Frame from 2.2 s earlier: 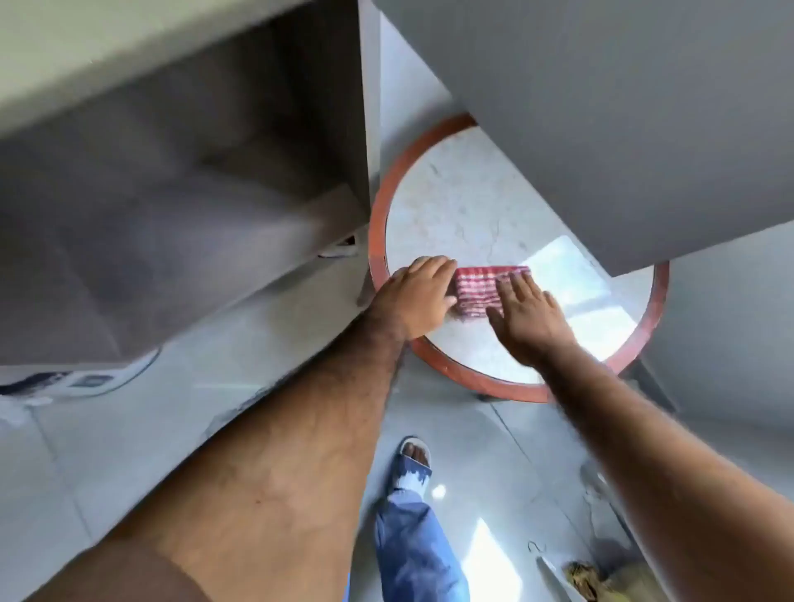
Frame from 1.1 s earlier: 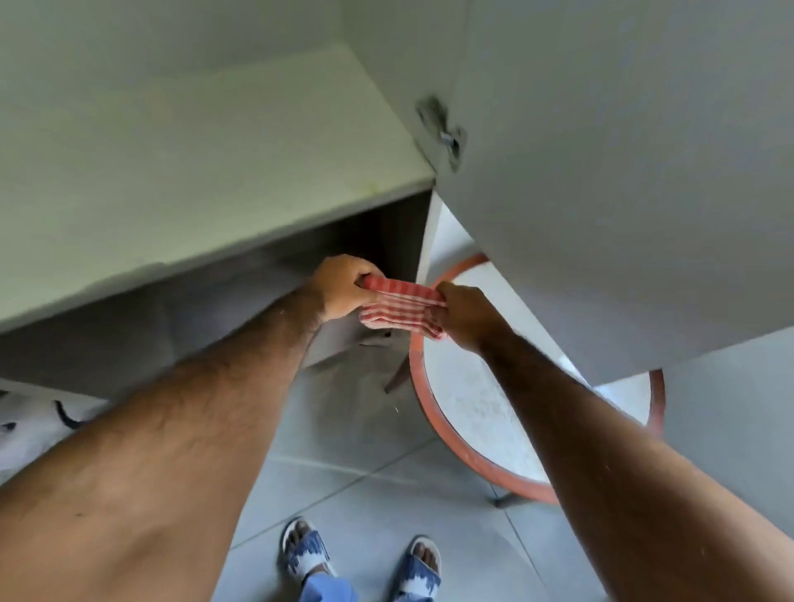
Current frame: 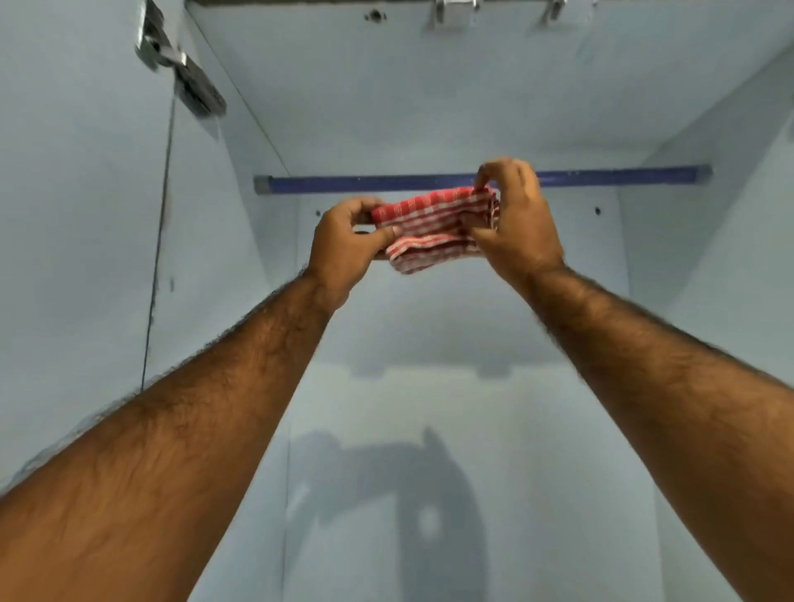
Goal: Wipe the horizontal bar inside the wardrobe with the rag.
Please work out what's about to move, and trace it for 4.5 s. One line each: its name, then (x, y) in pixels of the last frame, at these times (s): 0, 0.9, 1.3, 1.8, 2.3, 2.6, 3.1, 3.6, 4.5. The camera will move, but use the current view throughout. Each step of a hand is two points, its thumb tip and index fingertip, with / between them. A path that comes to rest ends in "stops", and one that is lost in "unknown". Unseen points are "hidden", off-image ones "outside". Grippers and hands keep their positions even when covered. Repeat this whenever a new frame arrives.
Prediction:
red and white checkered rag: (435, 228) (394, 171) (383, 175) (442, 177) (635, 175) (671, 175) (593, 177) (418, 177) (511, 177)
left hand: (396, 229)/(386, 213) (357, 160)/(352, 155) (308, 166)/(300, 185) (355, 181)/(341, 167) (529, 179)/(490, 177) (555, 178)/(512, 172) (505, 184)/(466, 164) (339, 179)/(304, 165) (436, 174)/(399, 175)
right hand: (472, 222)/(477, 186) (372, 168)/(379, 159) (351, 172)/(365, 167) (417, 174)/(419, 161) (617, 171)/(615, 160) (654, 172)/(654, 156) (571, 178)/(581, 152) (389, 183)/(397, 154) (486, 186)/(491, 152)

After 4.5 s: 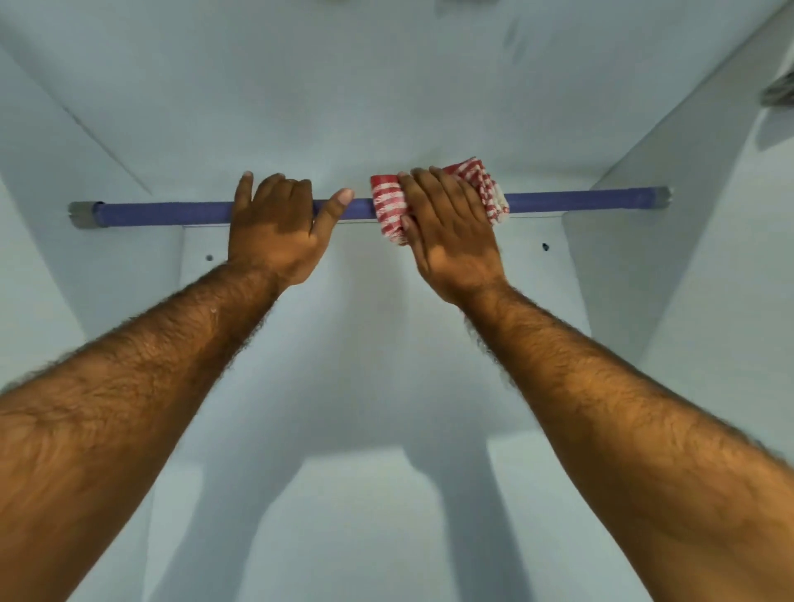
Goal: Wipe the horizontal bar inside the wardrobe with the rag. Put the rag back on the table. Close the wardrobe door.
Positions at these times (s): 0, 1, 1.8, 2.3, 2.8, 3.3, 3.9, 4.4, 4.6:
red and white checkered rag: (439, 200) (533, 207) (461, 222) hidden hidden hidden hidden hidden hidden
left hand: (341, 197)/(299, 204) (447, 198)/(400, 199) (412, 212)/(403, 199) (473, 571)/(463, 544) unknown
right hand: (410, 212)/(413, 171) (496, 211)/(507, 170) (464, 233)/(492, 216) (581, 574)/(587, 577) unknown

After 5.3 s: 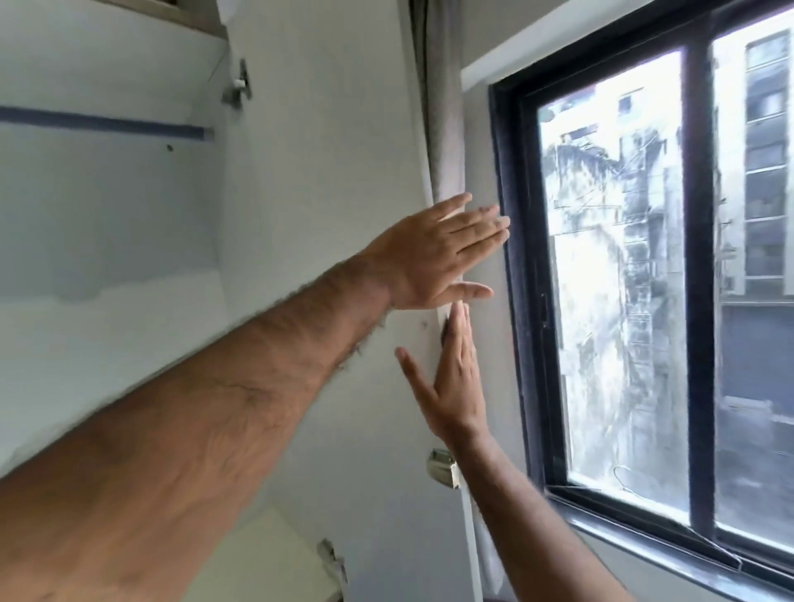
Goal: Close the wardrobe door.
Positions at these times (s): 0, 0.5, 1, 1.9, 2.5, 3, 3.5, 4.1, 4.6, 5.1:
wooden wardrobe door with keyhole: (360, 348) (333, 356) (196, 350) (189, 358) (139, 346) stops
left hand: (489, 288)/(502, 224) (402, 303)/(396, 242) (129, 317)/(111, 254) (95, 317)/(87, 265) unknown
right hand: (402, 344)/(459, 296) (317, 400)/(374, 327) (104, 448)/(140, 376) (109, 417)/(112, 373) outside unknown

